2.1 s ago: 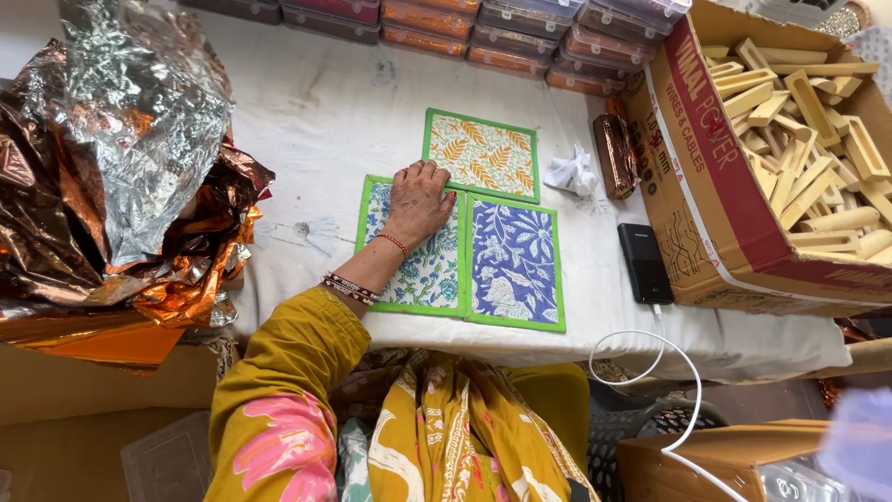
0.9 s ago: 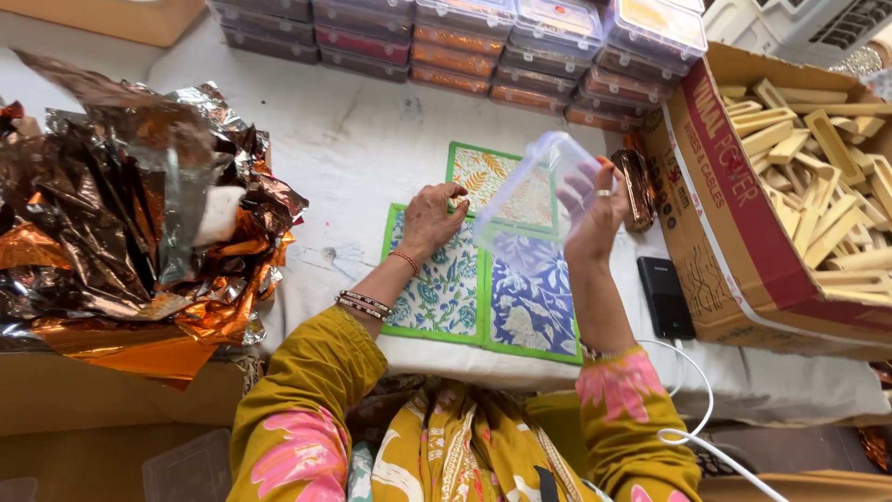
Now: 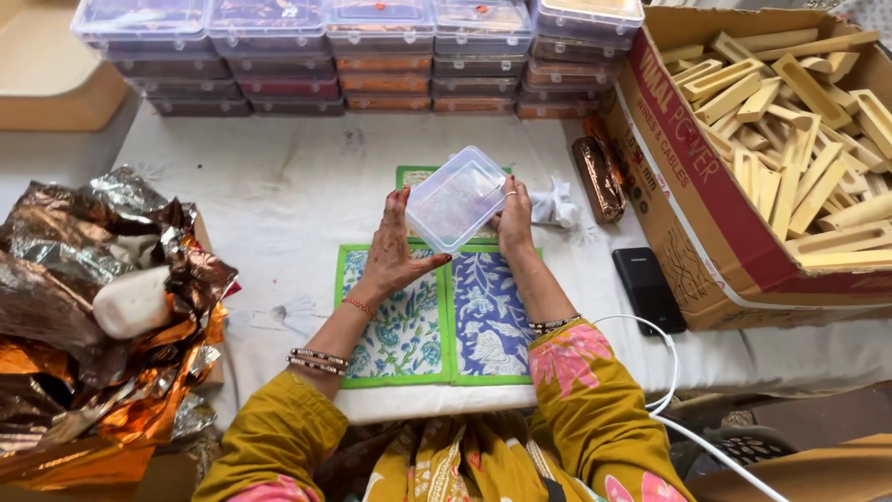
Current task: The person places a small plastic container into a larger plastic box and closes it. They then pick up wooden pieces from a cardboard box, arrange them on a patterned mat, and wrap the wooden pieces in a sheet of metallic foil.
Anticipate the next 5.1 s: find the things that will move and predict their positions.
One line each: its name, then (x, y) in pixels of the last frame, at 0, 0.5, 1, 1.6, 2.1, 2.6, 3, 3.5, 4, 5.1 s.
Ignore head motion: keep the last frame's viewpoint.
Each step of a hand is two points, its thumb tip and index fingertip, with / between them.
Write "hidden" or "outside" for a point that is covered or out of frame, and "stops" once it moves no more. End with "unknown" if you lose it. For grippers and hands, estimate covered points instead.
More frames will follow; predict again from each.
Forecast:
clear plastic box with hinged lid: (456, 199) (466, 183) (466, 194) (435, 164) (447, 178) (447, 206) (418, 172) (425, 172) (437, 166) (449, 187)
left hand: (452, 260)/(403, 187) (447, 228)/(413, 167) (436, 211)/(413, 171) (417, 199)/(384, 165) (401, 185)/(400, 176) (405, 190)/(401, 170) (381, 182)/(361, 166) (392, 182)/(361, 161) (420, 197)/(382, 167) (421, 207)/(392, 163)
right hand: (513, 178)/(501, 176) (512, 179)/(509, 172) (527, 182)/(517, 168) (490, 184)/(486, 174) (494, 182)/(489, 171) (498, 182)/(487, 177) (490, 184)/(478, 191) (472, 190)/(468, 203) (482, 185)/(477, 196) (462, 201)/(458, 208)

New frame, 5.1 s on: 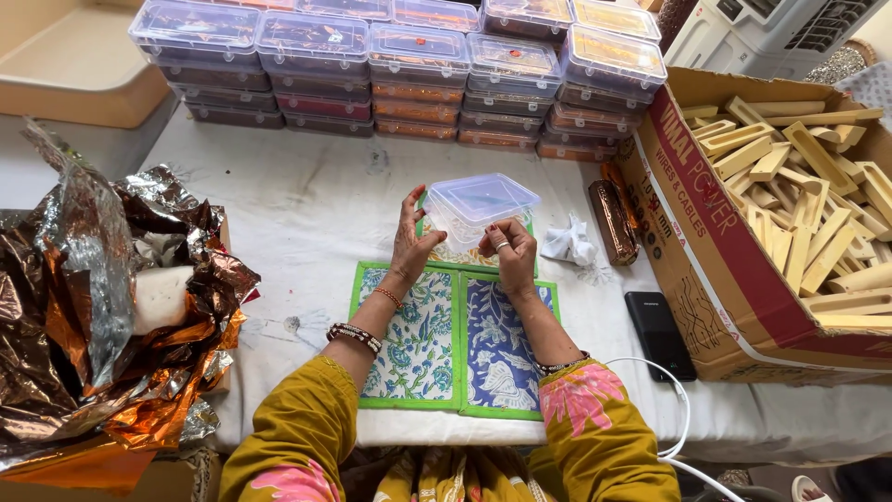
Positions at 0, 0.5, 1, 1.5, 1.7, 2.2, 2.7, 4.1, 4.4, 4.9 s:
clear plastic box with hinged lid: (478, 213) (478, 228) (463, 217) (472, 231) (480, 234) (474, 231) (498, 239) (478, 239) (478, 240) (478, 229)
small white cloth: (567, 241) (567, 241) (552, 225) (538, 210) (445, 249) (509, 217) (448, 214) hidden (522, 221) (524, 211)
left hand: (449, 230)/(423, 186) (450, 227)/(429, 198) (413, 201)/(408, 205) (442, 229)/(432, 200) (447, 240)/(432, 197) (459, 234)/(417, 191) (468, 255)/(446, 202) (468, 256)/(450, 205) (467, 254)/(449, 205) (465, 245)/(447, 198)
right hand: (489, 228)/(485, 235) (477, 241)/(477, 245) (552, 228)/(567, 212) (543, 207)/(544, 194) (450, 241)/(446, 220) (513, 220)/(512, 202) (451, 250)/(438, 220) (502, 219)/(508, 198) (513, 214)/(520, 200) (515, 206)/(522, 193)

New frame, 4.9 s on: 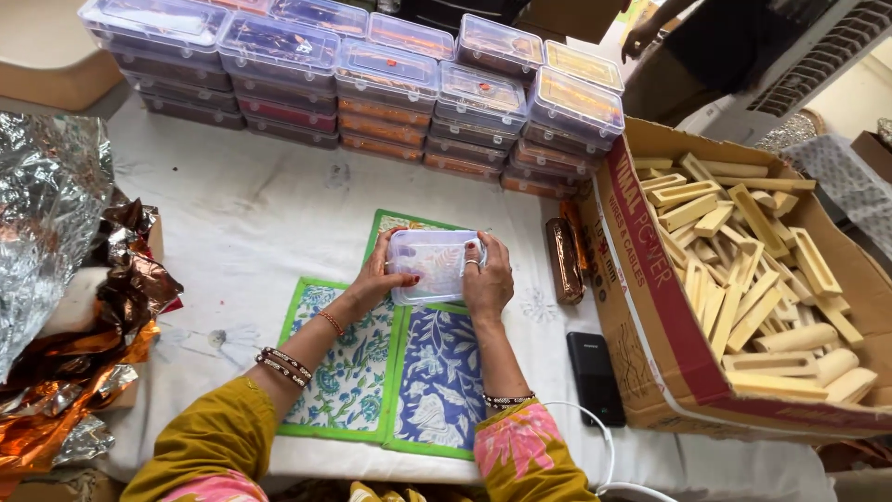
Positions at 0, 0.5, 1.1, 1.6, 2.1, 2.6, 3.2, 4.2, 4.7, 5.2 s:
clear plastic box with hinged lid: (433, 265) (442, 266) (451, 274) (451, 272) (448, 273) (448, 270) (444, 262) (436, 272) (410, 240) (412, 237)
small white cloth: (481, 252) (490, 258) (500, 264) (499, 262) (512, 249) (440, 232) (412, 235) (487, 271) (456, 278) (457, 279)
left hand: (417, 281)/(407, 230) (422, 280)/(412, 229) (436, 292)/(417, 238) (434, 292)/(417, 237) (432, 292)/(416, 240) (426, 287)/(410, 238) (423, 275)/(403, 232) (402, 259)/(398, 222) (371, 237)/(355, 210) (372, 235)/(353, 204)
right hand: (473, 246)/(481, 234) (488, 249)/(496, 240) (494, 254)/(504, 247) (495, 254)/(505, 246) (485, 251)/(498, 237) (417, 267)/(418, 237) (406, 273)/(404, 241) (495, 250)/(481, 235) (473, 255)/(459, 237) (484, 251)/(451, 241)

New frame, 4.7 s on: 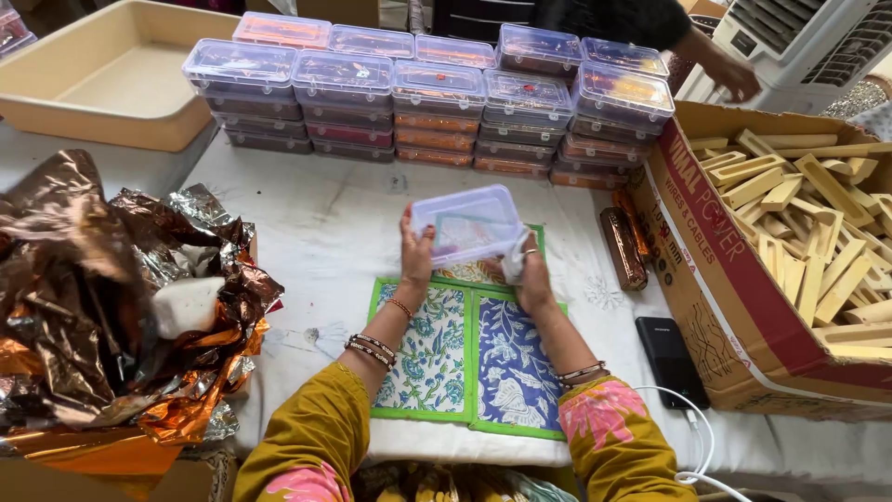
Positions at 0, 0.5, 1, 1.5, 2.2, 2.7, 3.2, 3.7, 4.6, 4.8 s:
clear plastic box with hinged lid: (467, 226) (470, 222) (506, 234) (470, 201) (485, 253) (505, 255) (499, 259) (491, 253) (469, 225) (454, 216)
small white cloth: (514, 259) (516, 259) (546, 242) (502, 262) (539, 228) (486, 219) (547, 233) (533, 242) (506, 257) (497, 260)
left hand: (431, 226)/(413, 203) (433, 222)/(412, 196) (492, 266)/(467, 229) (469, 244)/(445, 218) (473, 246)/(449, 221) (481, 258)/(457, 233) (476, 253)/(461, 229) (458, 239)/(452, 218) (464, 242)/(426, 211) (449, 232)/(414, 210)
right hand: (530, 234)/(513, 220) (542, 229)/(506, 224) (549, 233)/(525, 222) (505, 238)/(492, 232) (536, 231)/(539, 220) (468, 262)/(471, 228) (557, 226)/(539, 225) (548, 230)/(524, 225) (500, 242)/(496, 229) (485, 254)/(489, 232)

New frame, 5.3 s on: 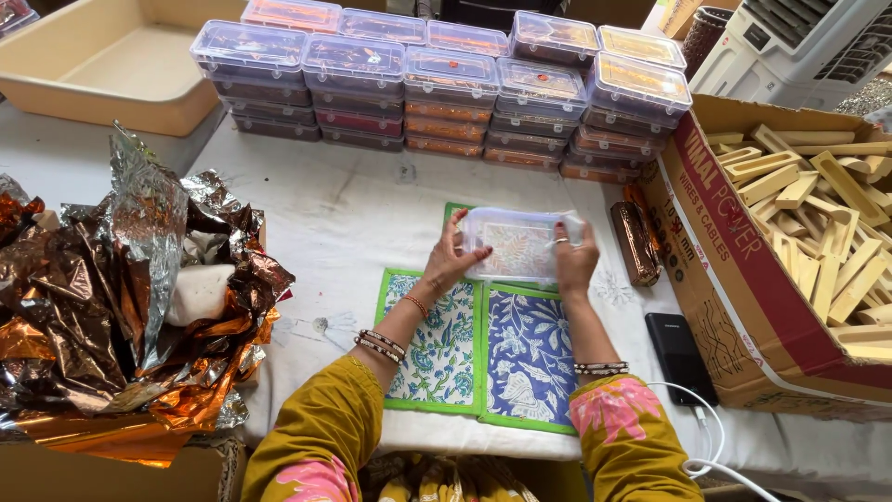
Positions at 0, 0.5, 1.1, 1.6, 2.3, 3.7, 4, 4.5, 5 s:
clear plastic box with hinged lid: (519, 244) (511, 244) (513, 249) (476, 222) (498, 218) (503, 245) (514, 244) (506, 250) (493, 221)
small white cloth: (573, 227) (491, 211) (562, 225) (532, 259) (530, 266) (526, 200) (561, 215) (545, 235) (530, 255)
left hand: (490, 251)/(462, 209) (495, 256)/(466, 209) (490, 257)/(472, 209) (444, 219)/(426, 200) (492, 255)/(469, 214) (498, 266)/(469, 223) (492, 263)/(470, 220) (469, 239)/(460, 203) (462, 232)/(442, 206)
right hand: (560, 223)/(564, 219) (483, 252)/(482, 219) (575, 222)/(550, 219) (545, 228)/(522, 225) (541, 229)/(519, 225) (508, 235)/(521, 201) (562, 219)/(557, 203) (571, 224)/(541, 213) (553, 223)/(533, 220)

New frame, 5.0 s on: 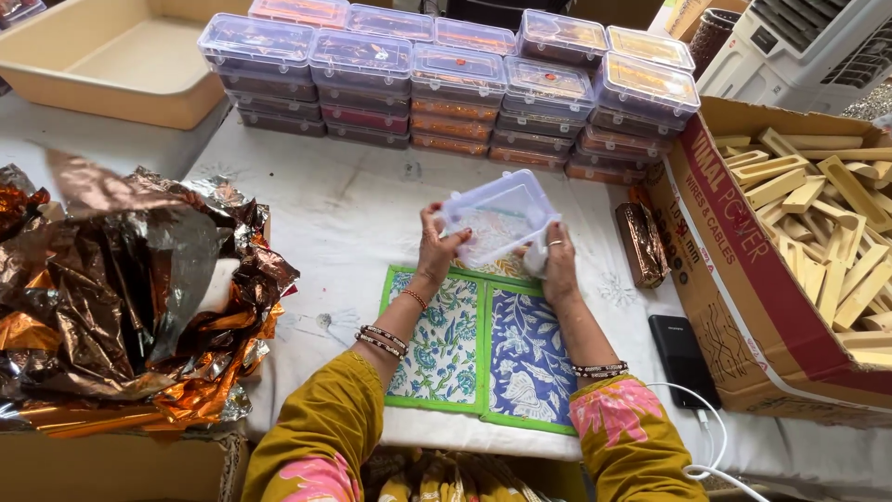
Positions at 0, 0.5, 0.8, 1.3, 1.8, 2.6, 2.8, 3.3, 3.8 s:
clear plastic box with hinged lid: (498, 219) (490, 201) (488, 222) (497, 235) (506, 238) (486, 210) (487, 214) (486, 219) (504, 229)
small white cloth: (535, 254) (518, 247) (548, 231) (516, 227) (548, 204) (558, 243) (589, 258) stops
left hand: (467, 229)/(447, 203) (489, 241)/(442, 197) (470, 224)/(438, 198) (494, 248)/(465, 209) (498, 254)/(462, 212) (463, 220)/(427, 199) (455, 215)/(432, 199) (436, 210)/(438, 202) (462, 221)/(456, 208)
right hand: (558, 222)/(538, 219) (510, 238)/(508, 230) (534, 232)/(534, 214) (513, 239)/(526, 212) (521, 233)/(535, 202) (547, 241)/(571, 221) (539, 241)/(553, 208) (518, 247)/(527, 220) (552, 226)/(548, 225)

